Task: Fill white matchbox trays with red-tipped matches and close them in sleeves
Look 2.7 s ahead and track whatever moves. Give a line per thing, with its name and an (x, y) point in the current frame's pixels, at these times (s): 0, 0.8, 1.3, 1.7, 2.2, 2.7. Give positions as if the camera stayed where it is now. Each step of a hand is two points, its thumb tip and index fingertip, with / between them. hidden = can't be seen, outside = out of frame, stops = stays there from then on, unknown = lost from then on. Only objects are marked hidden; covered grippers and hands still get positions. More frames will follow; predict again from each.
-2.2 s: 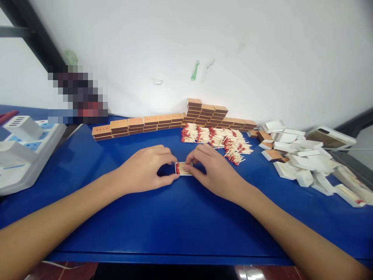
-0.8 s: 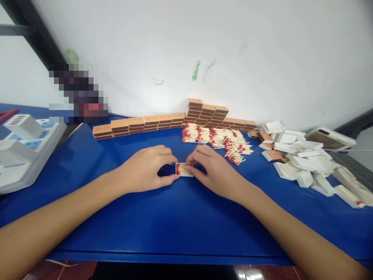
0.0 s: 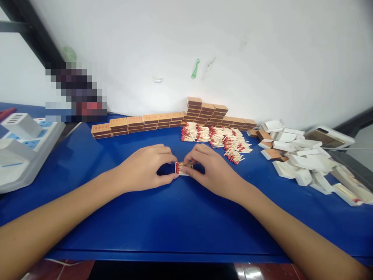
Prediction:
white matchbox tray full of matches: (183, 169) (183, 168) (180, 164) (179, 161) (177, 151) (177, 149)
orange-brown matchbox sleeve: (221, 108) (221, 108) (221, 108) (223, 105) (192, 147) (195, 145)
left hand: (176, 173)/(176, 168) (176, 173)/(177, 168) (173, 169)/(173, 162) (173, 166)/(172, 159) (173, 158)/(171, 153) (174, 157)/(172, 148)
right hand: (184, 168)/(185, 168) (186, 165)/(186, 167) (232, 115)/(234, 121) (226, 102)/(234, 107) (195, 141)/(198, 152) (198, 139)/(200, 150)

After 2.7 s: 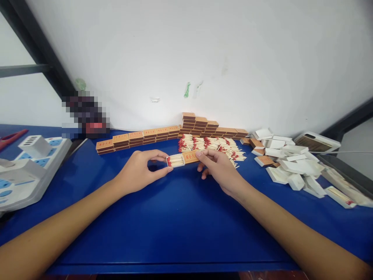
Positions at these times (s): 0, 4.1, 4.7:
orange-brown matchbox sleeve: (191, 157) (103, 142) (103, 142)
left hand: (172, 169)/(171, 160) (156, 155)/(151, 146) (164, 164)/(163, 157)
right hand: (193, 151)/(196, 161) (243, 213)/(238, 218) (280, 160)/(289, 162)

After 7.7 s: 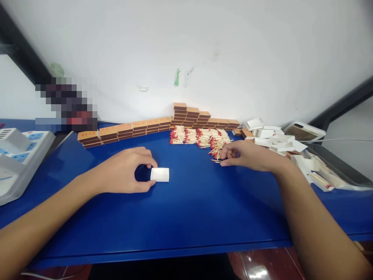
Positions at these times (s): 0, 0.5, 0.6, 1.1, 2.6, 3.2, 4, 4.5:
white matchbox tray: (160, 175) (163, 175) (164, 175) (171, 174) (170, 172) (173, 174) (175, 176) (175, 177)
red-tipped match: (217, 161) (216, 161) (215, 160) (206, 163) hidden hidden hidden hidden
red-tipped match: hidden hidden hidden hidden (221, 159) (191, 166) (176, 177) (176, 181)
left hand: (152, 181)/(155, 174) (157, 182)/(156, 174) (157, 182)/(156, 174) (166, 182)/(164, 174) (163, 177)/(164, 170) (167, 180)/(166, 173) (171, 181)/(169, 174) (170, 182)/(170, 173)
right hand: (216, 165)/(225, 163) (217, 164)/(224, 166) (216, 164)/(223, 164) (206, 163)/(212, 167) (221, 158)/(224, 160) (195, 167)/(198, 170) (181, 177)/(182, 179) (180, 178)/(182, 180)

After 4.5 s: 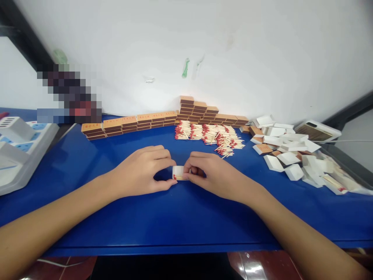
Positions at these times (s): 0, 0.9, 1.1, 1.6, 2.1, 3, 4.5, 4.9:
white matchbox tray: (180, 173) (180, 173) (175, 166) (176, 166) (179, 170) (179, 164) (174, 166) (174, 168)
red-tipped match: hidden hidden hidden (219, 150) (203, 146) (179, 162) hidden hidden
left hand: (176, 178)/(175, 169) (173, 176)/(174, 168) (168, 170)/(170, 163) (167, 170)/(170, 164) (171, 172)/(174, 165) (172, 168)/(173, 162) (167, 171)/(167, 165) (168, 173)/(168, 166)
right hand: (185, 175)/(187, 176) (198, 160)/(197, 163) (221, 148)/(220, 151) (219, 156)/(224, 161) (204, 147)/(203, 150) (185, 156)/(183, 157) (222, 158)/(230, 163) (221, 159)/(229, 163)

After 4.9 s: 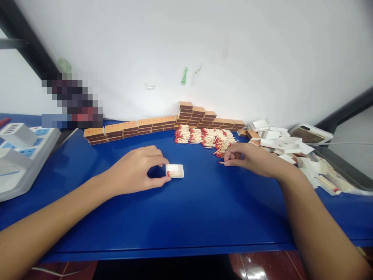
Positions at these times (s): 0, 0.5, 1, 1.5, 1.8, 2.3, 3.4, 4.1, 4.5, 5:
red-tipped match: (223, 163) (185, 168) hidden hidden hidden hidden hidden hidden hidden hidden
right hand: (220, 161)/(228, 165) (187, 168)/(190, 170) (192, 166)/(193, 168) (225, 156)/(227, 159) (229, 159)/(231, 161) (226, 159)/(229, 162) (199, 162)/(199, 165) (226, 156)/(231, 157) stops

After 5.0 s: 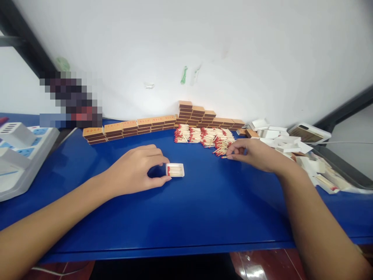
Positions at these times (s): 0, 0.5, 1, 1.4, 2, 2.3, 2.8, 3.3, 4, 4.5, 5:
red-tipped match: (225, 157) (222, 159) (195, 162) (180, 173) hidden hidden hidden hidden hidden hidden hidden
red-tipped match: hidden hidden hidden hidden hidden (226, 155) (226, 157) (226, 158) (180, 176) hidden hidden
left hand: (169, 174)/(169, 168) (169, 175)/(169, 170) (172, 176)/(172, 170) (174, 178)/(173, 172) (170, 175)/(171, 170) (170, 175)/(170, 169) (170, 175)/(170, 170) (169, 176)/(170, 170) (176, 179)/(175, 173) (171, 175)/(170, 170) (170, 175)/(170, 170)
right hand: (225, 156)/(229, 159) (220, 159)/(225, 160) (198, 161)/(201, 165) (185, 174)/(184, 175) (226, 153)/(228, 155) (225, 155)/(229, 157) (227, 158)/(230, 159) (228, 160)/(231, 162) (183, 178)/(183, 179) (227, 158)/(234, 159) (222, 155)/(226, 155)

